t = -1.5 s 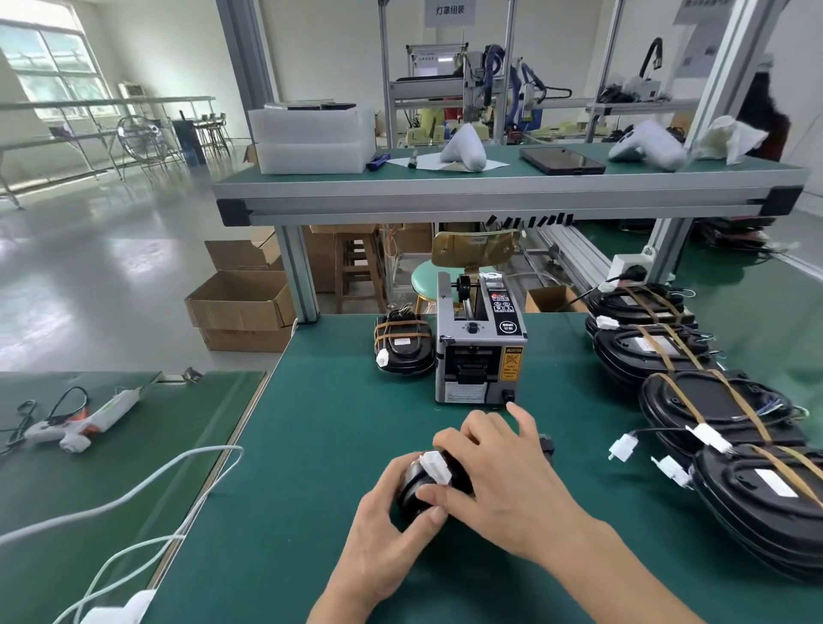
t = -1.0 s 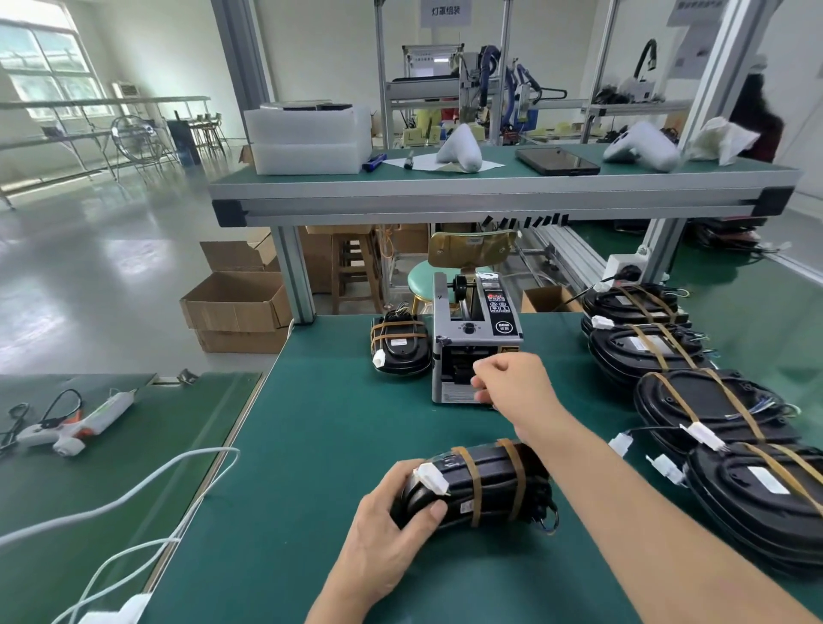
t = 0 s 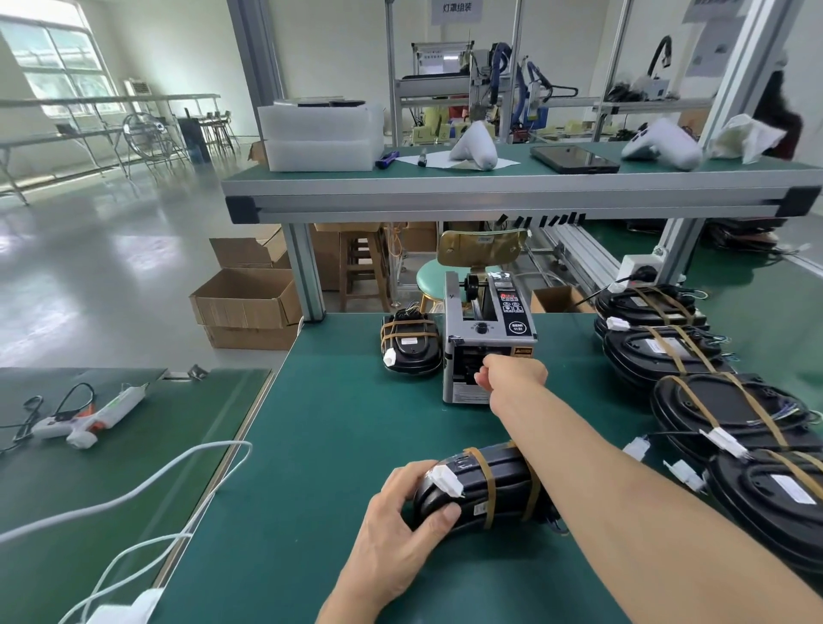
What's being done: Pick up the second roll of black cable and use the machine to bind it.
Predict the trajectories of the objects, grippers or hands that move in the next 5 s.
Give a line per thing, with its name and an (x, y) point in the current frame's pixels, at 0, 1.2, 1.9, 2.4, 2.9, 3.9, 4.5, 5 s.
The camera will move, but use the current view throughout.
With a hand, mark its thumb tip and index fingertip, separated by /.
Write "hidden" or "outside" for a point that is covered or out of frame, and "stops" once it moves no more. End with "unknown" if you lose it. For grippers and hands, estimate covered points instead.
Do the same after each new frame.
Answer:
right hand: (487, 370)/(499, 368) (476, 451)/(476, 473) (469, 460)/(472, 488) (465, 464)/(472, 484) (467, 462)/(470, 477) (474, 450)/(485, 453) (493, 373)/(494, 372) (482, 368)/(493, 367)

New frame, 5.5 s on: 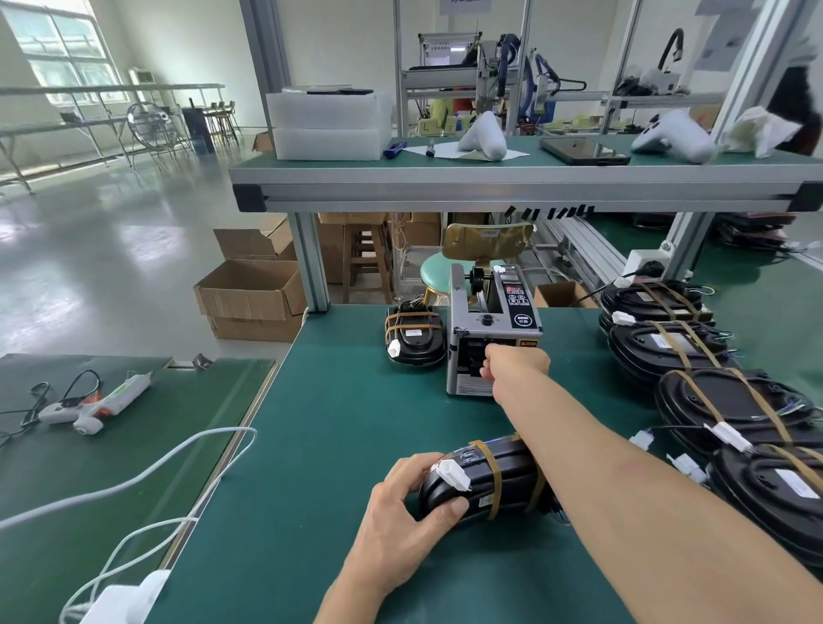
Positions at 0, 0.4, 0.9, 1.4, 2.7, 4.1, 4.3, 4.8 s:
black oval cable unit with tan bands: (489, 480) (497, 476) (499, 477) (499, 477) (498, 477) (471, 471) (472, 464) (481, 461)
left hand: (463, 496)/(452, 458) (462, 496)/(451, 460) (462, 495)/(451, 460) (462, 496)/(449, 460) (464, 498)/(451, 464) (457, 506)/(453, 466) (463, 496)/(454, 454) (458, 479)/(453, 438)
right hand: (485, 362)/(501, 361) (514, 367)/(512, 374) (561, 430)/(560, 441) (559, 436)/(562, 446) (568, 434)/(573, 450) (414, 452)/(441, 446) (398, 433)/(424, 426) (503, 374)/(494, 375)

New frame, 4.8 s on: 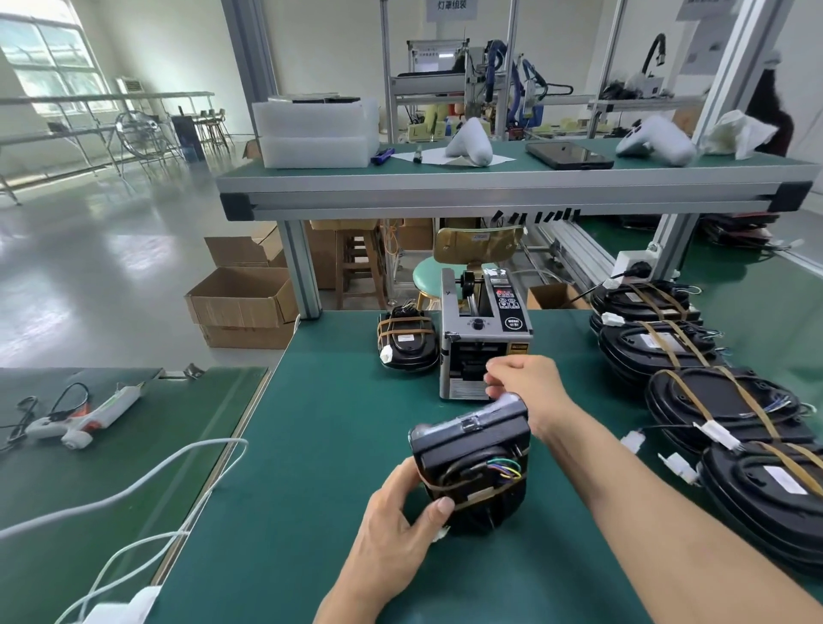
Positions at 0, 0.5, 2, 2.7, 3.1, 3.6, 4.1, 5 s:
black oval cable unit with tan bands: (473, 466) (465, 462) (475, 469) (477, 473) (478, 473) (480, 469) (455, 468) (337, 357)
left hand: (451, 485)/(445, 444) (442, 480)/(441, 445) (456, 500)/(445, 456) (459, 499)/(446, 455) (458, 503)/(447, 457) (457, 497)/(446, 454) (432, 477)/(434, 461) (314, 336)/(322, 358)
right hand: (495, 378)/(486, 379) (484, 362)/(479, 366) (498, 435)/(502, 445) (497, 434)/(497, 438) (486, 434)/(498, 447) (493, 428)/(507, 408) (503, 437)/(485, 411) (479, 496)/(470, 465)

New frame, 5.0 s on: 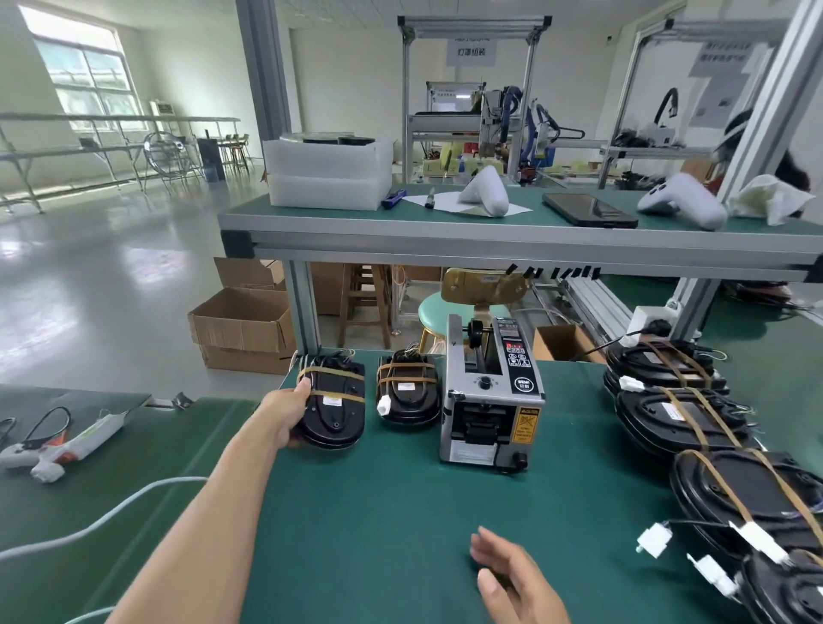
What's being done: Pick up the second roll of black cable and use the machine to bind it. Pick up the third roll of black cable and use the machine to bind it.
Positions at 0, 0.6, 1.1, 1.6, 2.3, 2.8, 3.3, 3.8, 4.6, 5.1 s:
black oval cable unit with tan bands: (797, 576) (797, 576) (797, 576) (797, 576) (797, 576) outside (717, 503) (480, 506) (475, 528) (479, 533)
left hand: (309, 379)/(315, 403) (321, 369)/(321, 392) (305, 367)/(295, 391) (385, 537)/(395, 560) (402, 603)/outside (402, 602)/outside (405, 610)/outside (378, 584)/(387, 602) (424, 539)/(428, 508) (431, 559)/(429, 523)

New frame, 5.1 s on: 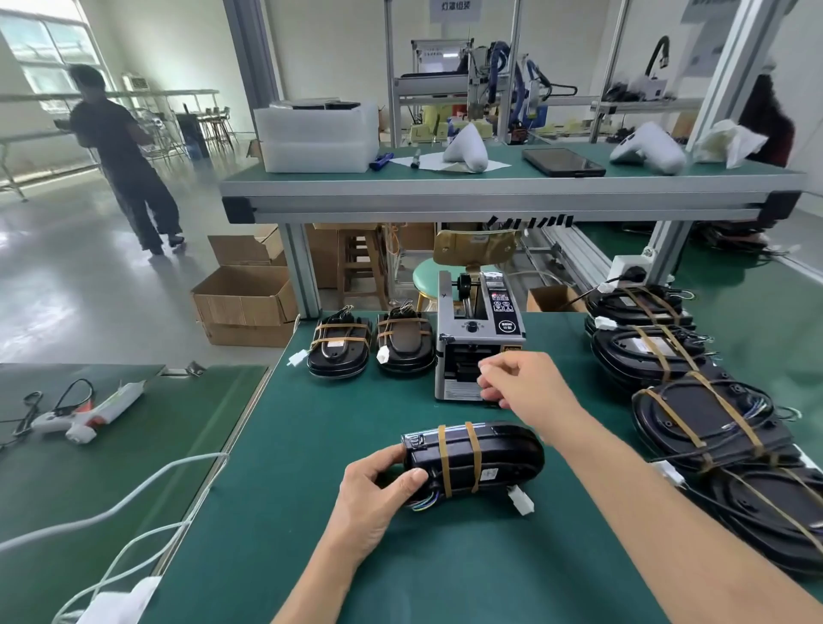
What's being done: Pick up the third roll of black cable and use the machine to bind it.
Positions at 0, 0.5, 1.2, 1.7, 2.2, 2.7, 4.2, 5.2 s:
left hand: (427, 464)/(426, 442) (423, 470)/(423, 445) (429, 476)/(424, 449) (434, 480)/(422, 455) (441, 485)/(421, 464) stops
right hand: (487, 368)/(477, 374) (491, 373)/(487, 376) (476, 363)/(479, 366) (472, 365)/(477, 366) (435, 462)/(435, 474) (434, 452)/(436, 469) (435, 449)/(446, 440) (482, 372)/(485, 367)

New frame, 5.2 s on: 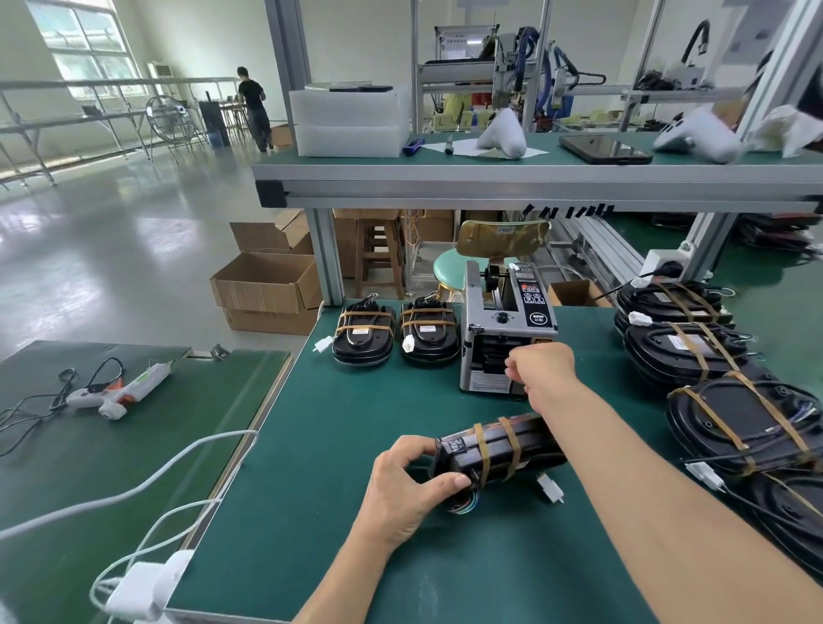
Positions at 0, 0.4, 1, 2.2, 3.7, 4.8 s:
black oval cable unit with tan bands: (502, 453) (497, 453) (497, 454) (502, 452) (499, 450) (459, 439)
right hand: (511, 364)/(513, 360) (499, 356)/(512, 357) (501, 358)/(518, 361) (538, 419)/(540, 429) (549, 407)/(532, 405) (445, 404)/(465, 377)

